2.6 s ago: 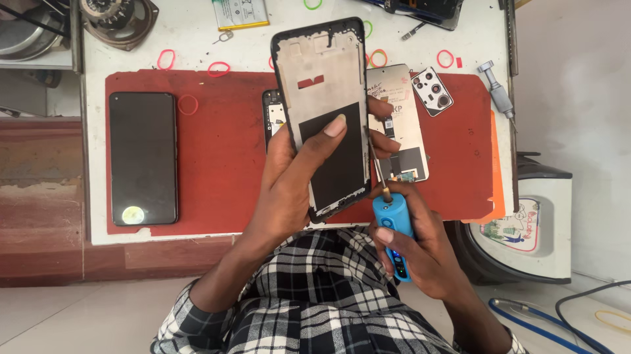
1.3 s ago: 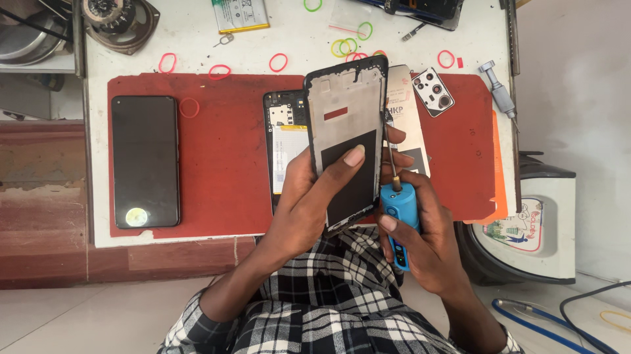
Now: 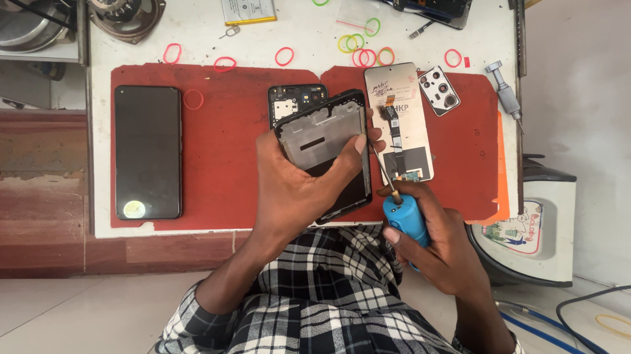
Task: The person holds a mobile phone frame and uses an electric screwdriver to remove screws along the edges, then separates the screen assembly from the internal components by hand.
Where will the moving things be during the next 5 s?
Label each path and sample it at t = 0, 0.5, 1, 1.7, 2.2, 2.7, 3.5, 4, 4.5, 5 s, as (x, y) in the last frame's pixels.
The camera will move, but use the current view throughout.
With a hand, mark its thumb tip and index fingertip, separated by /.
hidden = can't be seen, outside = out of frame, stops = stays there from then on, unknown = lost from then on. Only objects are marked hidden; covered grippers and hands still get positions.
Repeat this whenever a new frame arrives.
black and silver phone frame: (331, 155) (330, 153) (332, 153) (334, 154) (339, 159) (338, 162) (335, 164) (335, 163) (340, 167) (340, 166)
left hand: (359, 141)/(365, 127) (359, 142)/(365, 127) (361, 142)/(363, 129) (362, 141)/(370, 128) (367, 146)/(375, 131) (367, 140)/(375, 133) (366, 149)/(373, 140) (362, 147)/(363, 141) stops

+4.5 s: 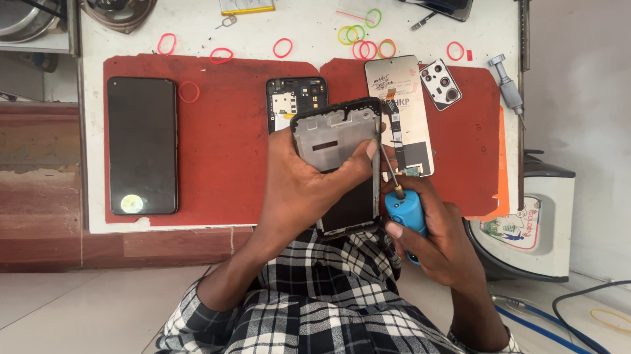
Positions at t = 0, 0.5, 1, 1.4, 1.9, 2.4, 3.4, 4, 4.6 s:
black and silver phone frame: (342, 165) (342, 163) (339, 158) (340, 158) (341, 160) (337, 161) (345, 170) (352, 174) (344, 167)
left hand: (370, 147)/(369, 134) (370, 144)/(367, 138) (368, 140)/(368, 136) (366, 139)/(370, 128) (367, 143)/(376, 130) (361, 138)/(369, 130) (372, 147)/(374, 143) (380, 153)/(381, 150) (362, 134)/(379, 112)
right hand: (391, 221)/(391, 186) (390, 224)/(390, 186) (388, 221)/(389, 186) (379, 218)/(391, 176) (382, 219)/(393, 177) (392, 218)/(402, 177) (386, 218)/(394, 178) (390, 214)/(397, 175) (390, 219)/(393, 183)

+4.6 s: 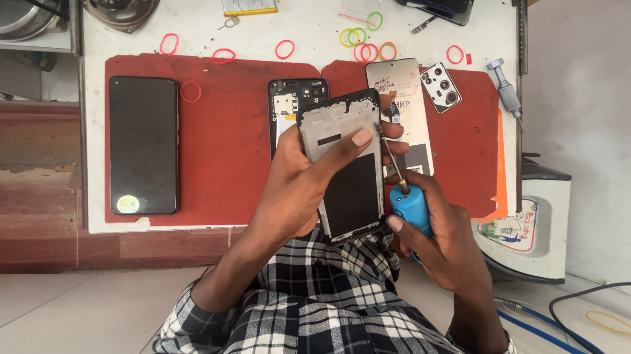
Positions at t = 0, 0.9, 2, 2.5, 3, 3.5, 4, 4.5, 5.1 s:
black and silver phone frame: (346, 165) (347, 187) (328, 197) (326, 191) (314, 201) (316, 203) (318, 198) (325, 202) (338, 174)
blue electric screwdriver: (411, 212) (434, 205) (461, 201) (464, 202) (461, 195) (461, 193) (458, 194) (456, 191) (477, 203)
left hand: (364, 132)/(380, 111) (373, 159)/(387, 148) (344, 165)/(349, 141) (345, 167)/(373, 142) (343, 169)/(353, 161) (342, 170)/(347, 162) (345, 164)/(352, 157) (354, 172)/(376, 163) (349, 133)/(343, 75)
right hand: (392, 218)/(395, 182) (413, 211)/(423, 169) (438, 212)/(446, 163) (441, 212)/(448, 166) (452, 220)/(452, 164) (452, 213)/(453, 159) (447, 212)/(451, 162) (444, 209)/(446, 158) (454, 210)/(465, 168)

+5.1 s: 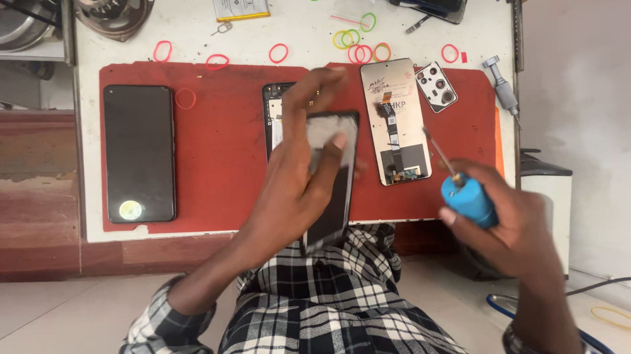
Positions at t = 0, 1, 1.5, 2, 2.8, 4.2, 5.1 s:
black and silver phone frame: (327, 177) (371, 140) (379, 129) (366, 166) (342, 203) (301, 162) (247, 139)
blue electric screwdriver: (468, 202) (414, 216) (410, 216) (511, 199) outside (416, 187) (392, 231)
left hand: (337, 135)/(329, 79) (413, 142)/(428, 127) (402, 116)/(417, 85) (405, 138)/(419, 128) (388, 168)/(400, 162) (372, 141)/(364, 88) (327, 124)/(323, 94)
right hand: (446, 210)/(456, 168) (385, 221)/(413, 173) (376, 222)/(411, 177) (450, 191)/(530, 165) (629, 163)/outside (380, 184)/(397, 163) (376, 236)/(367, 206)

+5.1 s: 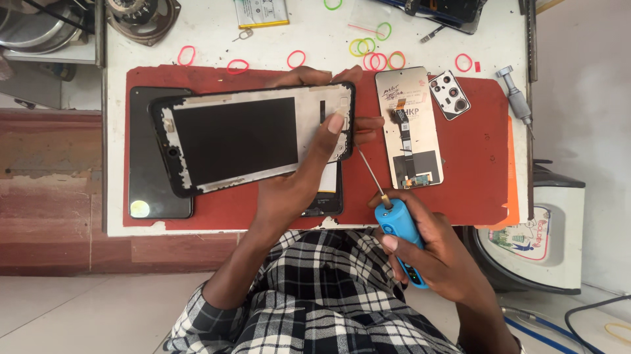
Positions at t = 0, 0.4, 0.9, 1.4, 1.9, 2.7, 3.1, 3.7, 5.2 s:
black and silver phone frame: (258, 138) (260, 143) (262, 147) (265, 147) (258, 146) (269, 150) (270, 157) (253, 157) (267, 167)
blue electric screwdriver: (400, 234) (401, 233) (400, 234) (403, 230) (402, 237) (405, 227) (381, 233) (377, 234) (393, 239)
left hand: (338, 124)/(335, 95) (343, 127)/(357, 116) (343, 130)/(359, 115) (345, 140)/(347, 128) (340, 135)/(344, 121) (348, 144)/(356, 133) (367, 156)/(374, 127) (351, 148)/(335, 94) (366, 174)/(379, 159)
right hand: (383, 239)/(375, 208) (384, 239)/(375, 209) (382, 237)/(375, 206) (384, 233)/(378, 202) (383, 241)/(375, 211) (386, 231)/(379, 197) (365, 233)/(364, 195) (357, 235)/(355, 198) (376, 241)/(367, 208)

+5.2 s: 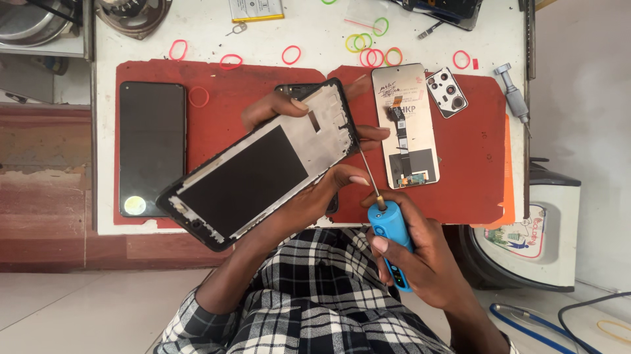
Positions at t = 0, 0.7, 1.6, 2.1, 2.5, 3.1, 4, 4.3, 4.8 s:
black and silver phone frame: (264, 164) (265, 165) (266, 166) (268, 165) (272, 167) (278, 172) stops
blue electric screwdriver: (391, 237) (389, 233) (390, 227) (389, 227) (391, 227) (388, 224) (385, 226) (385, 224) (388, 220)
left hand: (364, 171)/(377, 156) (364, 162)/(371, 133) (361, 165)/(345, 124) (366, 172)/(383, 153) (372, 170)/(356, 114) (372, 172)/(371, 118) (373, 168)/(366, 111) (372, 168)/(367, 114) (371, 170)/(372, 118)
right hand: (374, 239)/(365, 206) (372, 234)/(366, 202) (372, 231)/(367, 192) (371, 229)/(368, 192) (374, 227)/(372, 188) (372, 224)/(372, 187) (369, 226)/(367, 186) (369, 224)/(368, 182) (372, 222)/(372, 181)

